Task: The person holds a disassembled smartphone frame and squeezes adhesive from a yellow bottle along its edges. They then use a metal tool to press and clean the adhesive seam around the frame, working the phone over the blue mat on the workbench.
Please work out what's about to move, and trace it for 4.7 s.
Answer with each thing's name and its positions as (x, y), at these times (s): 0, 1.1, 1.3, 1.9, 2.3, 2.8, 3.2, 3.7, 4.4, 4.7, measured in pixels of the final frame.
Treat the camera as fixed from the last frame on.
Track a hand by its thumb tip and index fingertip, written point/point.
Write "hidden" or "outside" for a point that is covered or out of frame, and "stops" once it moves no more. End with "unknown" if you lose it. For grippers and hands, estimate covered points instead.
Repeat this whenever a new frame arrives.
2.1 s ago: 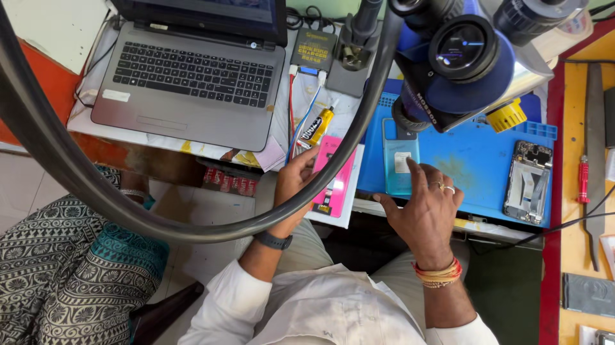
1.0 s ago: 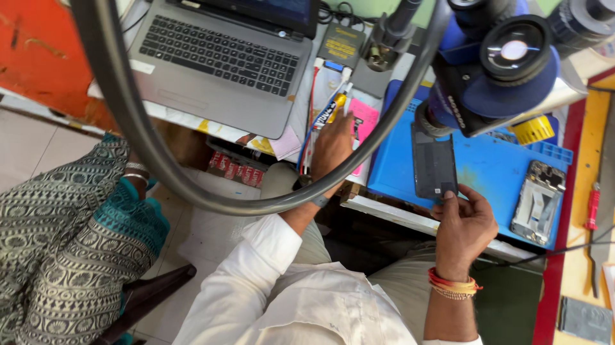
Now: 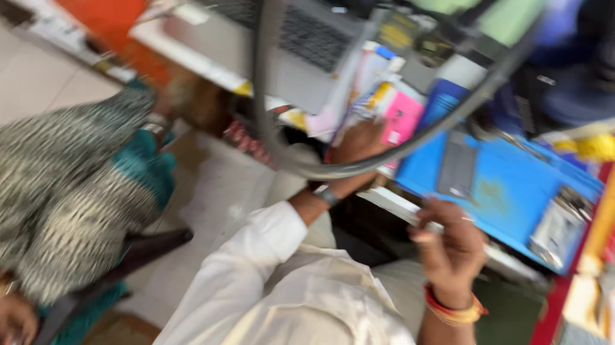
disassembled smartphone frame: (560, 228) (560, 228) (560, 228) (560, 228) (560, 228) (560, 228) (560, 228) (563, 230) (491, 217) (461, 218)
phone back cover, teal outside and dark inside: (457, 165) (457, 165) (457, 165) (457, 165) (457, 165) (457, 165) (457, 165) (451, 150) (438, 142) (438, 142)
yellow T-7000 glue tube: (373, 102) (373, 102) (373, 102) (379, 103) (364, 108) (370, 81) stops
left hand: (397, 147)/(399, 125) (379, 189)/(384, 153) (386, 187)/(387, 150) (365, 131)/(366, 130) (358, 120)/(362, 115) (373, 122)/(379, 102) (434, 205)/(452, 185) (453, 201)/(466, 191) (477, 193)/(478, 172) (462, 196)/(466, 180)
right hand: (420, 226)/(431, 202) (426, 200)/(454, 177) (401, 210)/(425, 178) (376, 186)/(386, 162) (375, 175)/(383, 161) (410, 194)/(426, 182) (528, 229)/(587, 240) (538, 234)/(609, 251) (471, 233)/(538, 229) (469, 244)/(514, 238)

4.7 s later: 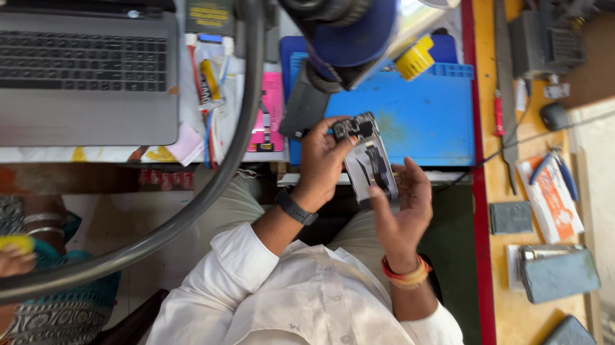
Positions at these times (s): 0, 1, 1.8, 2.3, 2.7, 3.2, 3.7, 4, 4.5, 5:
disassembled smartphone frame: (365, 160) (314, 193) (250, 220) (209, 215) (171, 228) (180, 222) (307, 190) (347, 170) (358, 156) (358, 160)
yellow adhesive bottle: (13, 245) (13, 245) (13, 245) (13, 245) (5, 162) (16, 191) (337, 197) (412, 172) (439, 144) (442, 143)
left hand: (355, 141)/(351, 123) (302, 169)/(295, 148) (228, 182)/(237, 172) (166, 197)/(209, 172) (127, 219)/(148, 189) (151, 204)/(157, 184) (288, 166)/(293, 146) (336, 143)/(338, 131) (344, 125)/(353, 117) (336, 124)/(358, 113)
right hand: (372, 187)/(406, 160) (324, 209)/(326, 189) (251, 245)/(244, 211) (221, 175)/(223, 157) (101, 128)/(98, 82) (161, 151)/(174, 131) (345, 192)/(365, 166) (379, 181)/(399, 157) (386, 166)/(406, 141) (386, 166)/(407, 138)

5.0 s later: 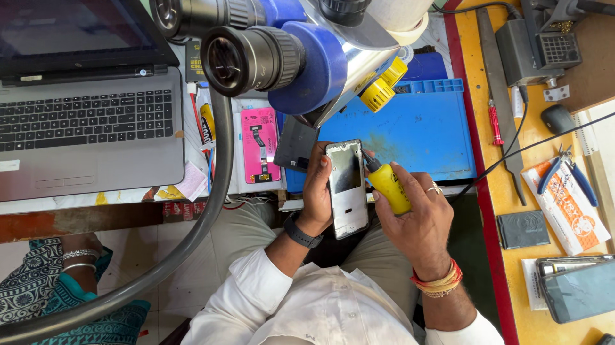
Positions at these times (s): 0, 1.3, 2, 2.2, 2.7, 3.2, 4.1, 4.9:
yellow adhesive bottle: (388, 187) (393, 188) (402, 181) (404, 178) stops
left hand: (322, 157)/(345, 143) (320, 153)/(349, 154) (323, 152)/(349, 158) (323, 153)/(348, 158) (321, 152)/(346, 157) (321, 152)/(342, 159) (320, 153)/(343, 159) (324, 153)/(345, 153)
right hand: (377, 192)/(394, 164) (383, 193)/(394, 165) (393, 190)/(400, 159) (396, 188)/(401, 156) stops

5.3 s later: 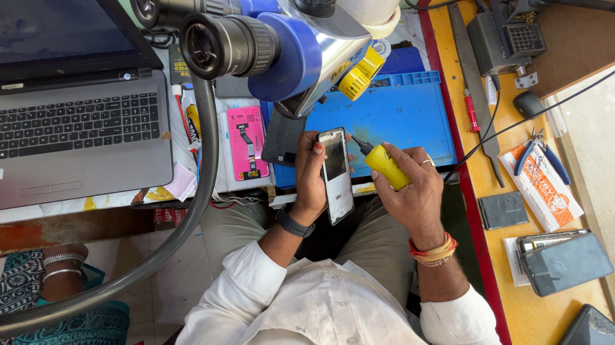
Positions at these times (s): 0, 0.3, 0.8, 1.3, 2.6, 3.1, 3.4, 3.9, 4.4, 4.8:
disassembled smartphone frame: (335, 176) (334, 173) (334, 170) (332, 166) (330, 163) (329, 161) stops
yellow adhesive bottle: (386, 167) (382, 171) (382, 175) (380, 177) (379, 187) (379, 191) (380, 193) (382, 197) (384, 205) (389, 213)
left hand: (316, 144)/(328, 140) (315, 144)/(326, 139) (313, 142)/(325, 136) (312, 140)/(324, 132) (310, 138)/(318, 129) (309, 138)/(317, 127) (307, 138)/(317, 127) (305, 138)/(314, 123) (302, 139)/(311, 124) (299, 141)/(308, 125)
right hand: (376, 172)/(385, 145) (373, 176)/(382, 149) (372, 180)/(382, 154) (372, 183)/(381, 156) (371, 191)/(380, 166) (372, 194)/(380, 169) (371, 197)/(381, 172) (373, 201)/(383, 175) (376, 209)/(384, 183) (380, 216)/(389, 191)

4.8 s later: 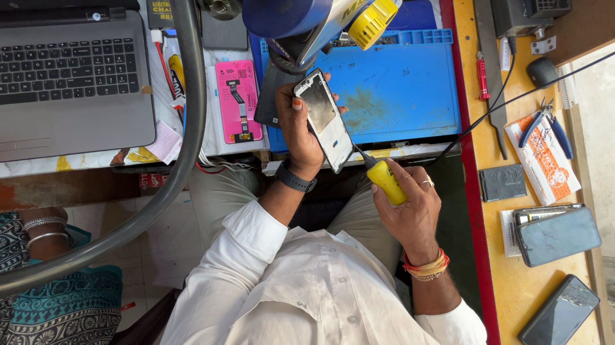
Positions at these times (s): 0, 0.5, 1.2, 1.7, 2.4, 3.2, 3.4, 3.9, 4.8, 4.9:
disassembled smartphone frame: (324, 121) (321, 123) (339, 137) (340, 138) (344, 140) (344, 140) (343, 139) (342, 137) (341, 129) (340, 129)
yellow adhesive bottle: (386, 182) (388, 191) (347, 152) (353, 150) (359, 153) (349, 158) (349, 159) (348, 163) (349, 172) (349, 173)
left hand: (295, 101)/(305, 86) (280, 103)/(312, 74) (296, 112)/(325, 100) (298, 114)/(328, 101) (300, 110)/(340, 94) (300, 108)/(337, 94) (299, 107)/(336, 92) (296, 104)/(339, 85) (294, 97)/(349, 78) (294, 96)/(350, 77)
right hand: (377, 185)/(388, 159) (376, 194)/(388, 165) (337, 155)/(349, 124) (342, 153)/(356, 123) (348, 156)/(362, 124) (339, 161)/(353, 130) (338, 163)/(353, 131) (338, 166)/(350, 136) (339, 174)/(352, 145) (339, 176)/(352, 146)

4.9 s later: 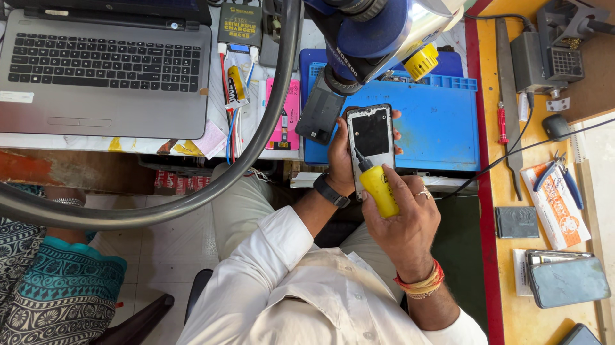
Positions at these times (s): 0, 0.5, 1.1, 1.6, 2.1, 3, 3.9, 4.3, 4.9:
disassembled smartphone frame: (372, 151) (375, 148) (384, 146) (390, 145) (393, 143) (399, 137) (410, 160) (410, 154) (410, 154)
yellow adhesive bottle: (380, 190) (381, 196) (384, 202) (389, 209) (391, 217) (392, 234) (400, 232) (406, 234) (407, 236)
left hand: (335, 116)/(387, 107) (338, 112)/(390, 104) (348, 108)/(399, 101) (355, 106)/(405, 100) (359, 103)/(411, 97) (368, 94)/(421, 94) (412, 114)/(433, 130) (410, 112)/(432, 125) (409, 112)/(430, 123)
right hand: (369, 192)/(385, 166) (371, 198)/(388, 172) (376, 204)/(394, 178) (379, 210)/(399, 185) (382, 218)/(402, 194) (383, 236)/(402, 211) (392, 239)/(400, 212) (395, 239)/(409, 213) (396, 240)/(409, 214)

